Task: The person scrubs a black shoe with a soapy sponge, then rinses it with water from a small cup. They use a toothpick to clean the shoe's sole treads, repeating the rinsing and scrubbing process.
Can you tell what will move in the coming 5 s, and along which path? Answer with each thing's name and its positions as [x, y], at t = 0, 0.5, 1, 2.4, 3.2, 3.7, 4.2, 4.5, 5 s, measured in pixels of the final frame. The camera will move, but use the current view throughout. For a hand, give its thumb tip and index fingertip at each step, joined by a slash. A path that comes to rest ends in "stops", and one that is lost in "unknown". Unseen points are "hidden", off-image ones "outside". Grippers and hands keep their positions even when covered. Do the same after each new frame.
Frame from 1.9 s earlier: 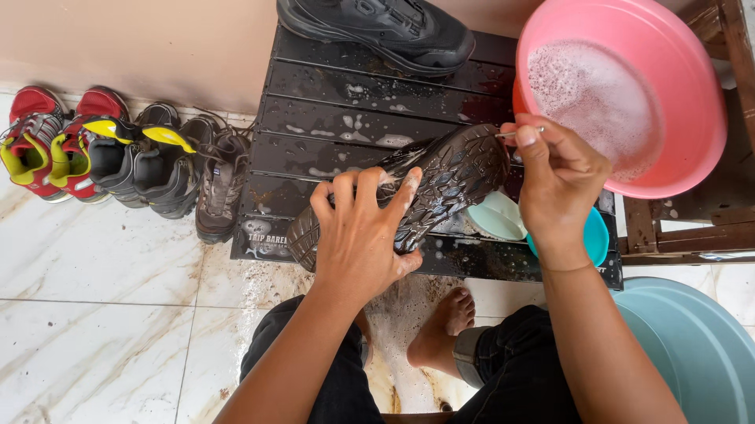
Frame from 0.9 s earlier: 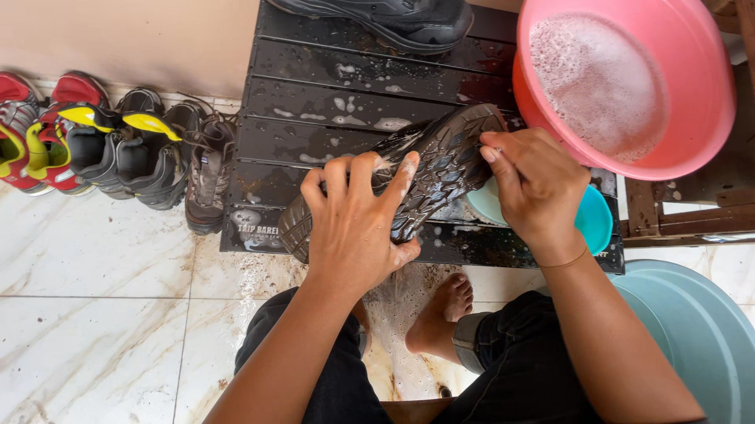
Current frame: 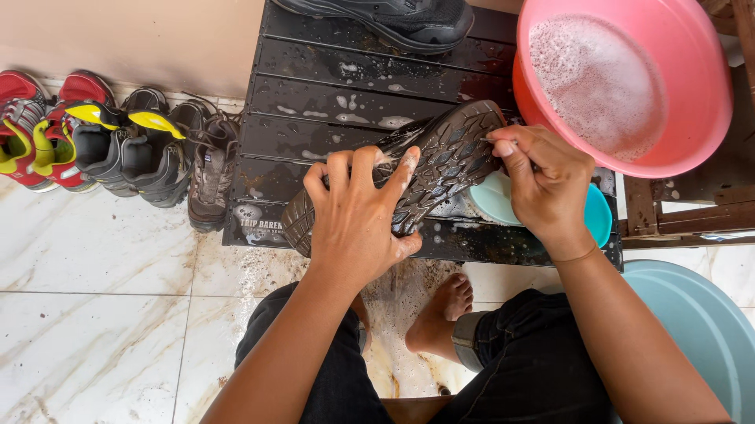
thin toothpick: [498, 140] [501, 145] [531, 147] [441, 152] [474, 147] [462, 178] hidden hidden hidden
left hand: [405, 233]/[411, 161] [403, 235]/[411, 158] [408, 231]/[414, 154] [410, 229]/[400, 160] [409, 234]/[396, 160] [415, 224]/[398, 159] [410, 232]/[400, 163] stops
right hand: [500, 138]/[494, 136] [508, 133]/[495, 138] [526, 144]/[522, 139] [431, 148]/[428, 148] [480, 140]/[471, 143] [471, 180]/[463, 175] [457, 179]/[462, 191] [461, 181]/[472, 188] [462, 190]/[467, 207]

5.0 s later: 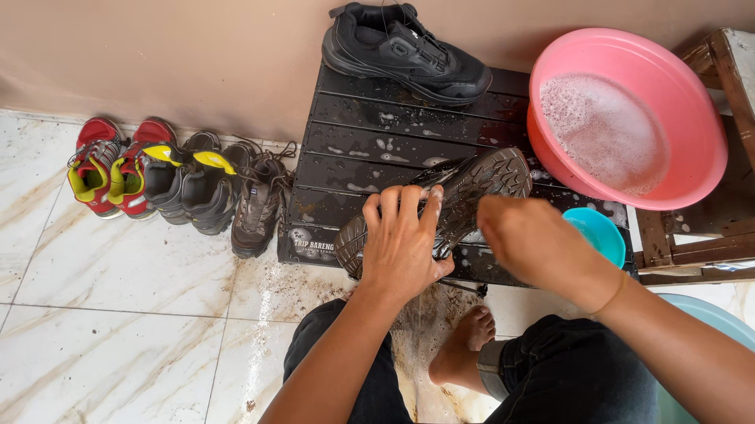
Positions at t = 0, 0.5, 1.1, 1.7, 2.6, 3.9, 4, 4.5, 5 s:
thin toothpick: hidden [475, 208] [483, 212] [491, 212] [504, 211] hidden hidden [492, 219] [476, 206]
right hand: [488, 220]/[492, 234] [482, 207]/[493, 221] [486, 216]/[491, 222] [476, 208]/[487, 223] [504, 215]/[500, 217] [480, 215]/[477, 216] [481, 217]/[479, 222] [496, 218]/[492, 223] [481, 209]/[487, 209]

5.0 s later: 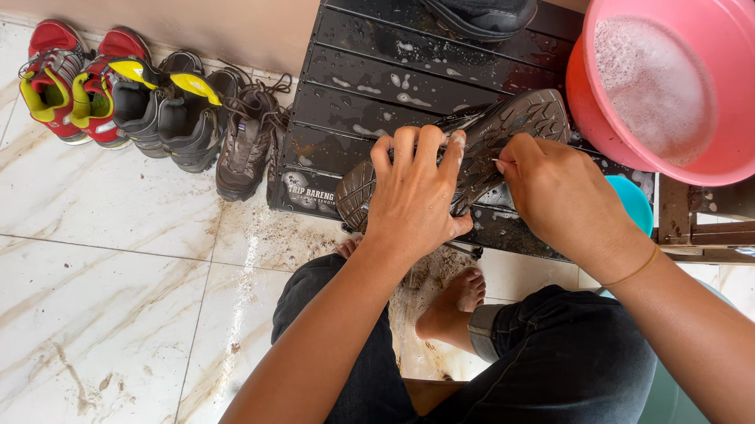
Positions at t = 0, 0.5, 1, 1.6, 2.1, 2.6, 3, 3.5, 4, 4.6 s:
thin toothpick: [501, 161] [500, 162] [511, 165] [508, 169] [506, 171] [524, 169] [507, 168] [505, 164] [503, 160] [501, 156]

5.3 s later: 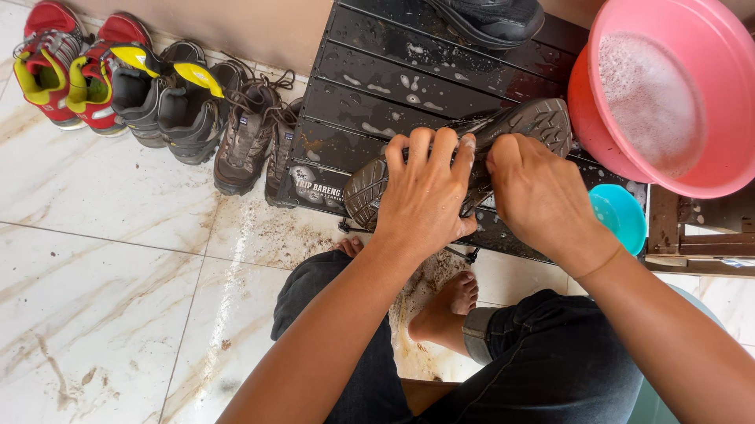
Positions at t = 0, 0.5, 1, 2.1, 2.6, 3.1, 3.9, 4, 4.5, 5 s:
black shoe with treaded sole: [458, 163] [457, 165] [460, 165] [461, 161] [464, 151] [467, 149] [466, 155] [464, 152] [454, 149] [456, 150]
thin toothpick: hidden hidden [506, 187] [494, 166] [499, 221] hidden hidden hidden hidden hidden
small teal plastic cup: [610, 219] [610, 219] [610, 219] [610, 219] [610, 219] [610, 219] [626, 222] [649, 210] [583, 121] [583, 128]
left hand: [461, 217]/[466, 149] [460, 218]/[465, 151] [460, 216]/[466, 146] [463, 213]/[464, 144] [475, 197]/[460, 130] [474, 200]/[459, 128] [471, 204]/[479, 135] [473, 202]/[478, 146] [473, 200]/[487, 155] [475, 201]/[473, 149]
right hand: [501, 162]/[504, 171] [502, 174]/[505, 182] [499, 190]/[508, 188] [501, 166]/[506, 175] [502, 225]/[505, 224] [490, 212]/[499, 215] [590, 248]/[667, 191] [605, 242]/[700, 169] [548, 168]/[627, 57] [546, 178]/[624, 66]

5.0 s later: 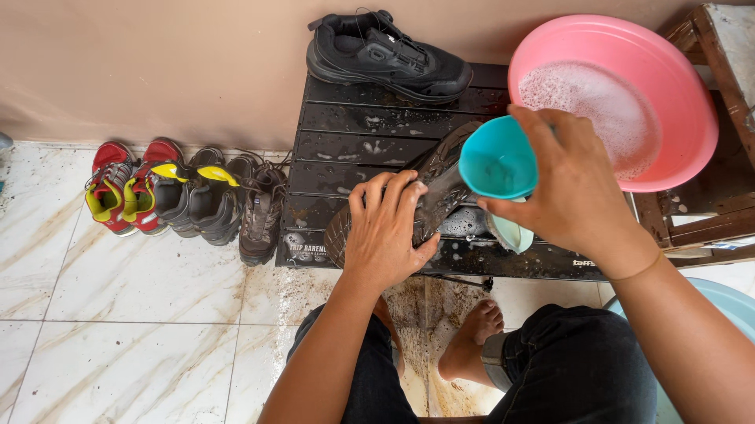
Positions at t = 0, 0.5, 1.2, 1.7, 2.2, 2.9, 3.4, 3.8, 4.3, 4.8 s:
black shoe with treaded sole: [409, 196] [421, 199] [420, 194] [420, 191] [427, 195] [425, 193] [432, 193] stops
thin toothpick: hidden hidden hidden [480, 232] [476, 210] [455, 234] [472, 212] [472, 214] [476, 211] [478, 208]
small teal plastic cup: [500, 159] [585, 232] stops
left hand: [438, 234]/[421, 192] [428, 239]/[424, 179] [429, 244]/[408, 167] [432, 255]/[408, 177] [435, 247]/[418, 185] [436, 244]/[412, 181] [444, 248]/[418, 179] [432, 255]/[420, 177] stops
right hand: [484, 204]/[511, 108] [559, 265]/[610, 197] [492, 241]/[493, 221] [488, 236]/[490, 233] [474, 211]/[474, 209] [462, 237]/[462, 234] [467, 212]/[469, 208] [469, 216]/[469, 213] [473, 212]/[474, 211] [473, 207]/[475, 208]

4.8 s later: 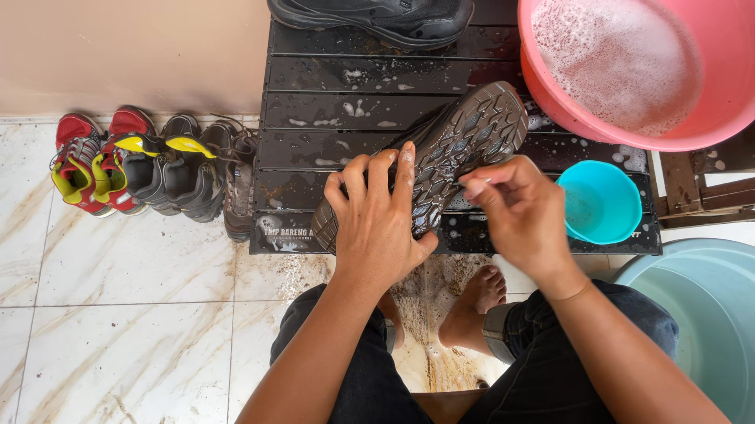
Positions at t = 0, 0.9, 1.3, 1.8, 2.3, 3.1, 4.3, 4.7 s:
thin toothpick: [477, 181] [450, 207] [448, 212] [538, 145] [534, 134] [499, 129] [499, 137] [514, 114]
left hand: [427, 236]/[407, 146] [425, 232]/[402, 143] [425, 231]/[402, 145] [423, 231]/[403, 144] [424, 248]/[409, 160] [425, 249]/[414, 166] stops
right hand: [470, 180]/[472, 181] [451, 209]/[452, 203] [448, 218]/[450, 211] [540, 145]/[545, 147] [533, 131]/[542, 135] [496, 129]/[500, 131] [490, 131]/[497, 137] [514, 109]/[518, 111]

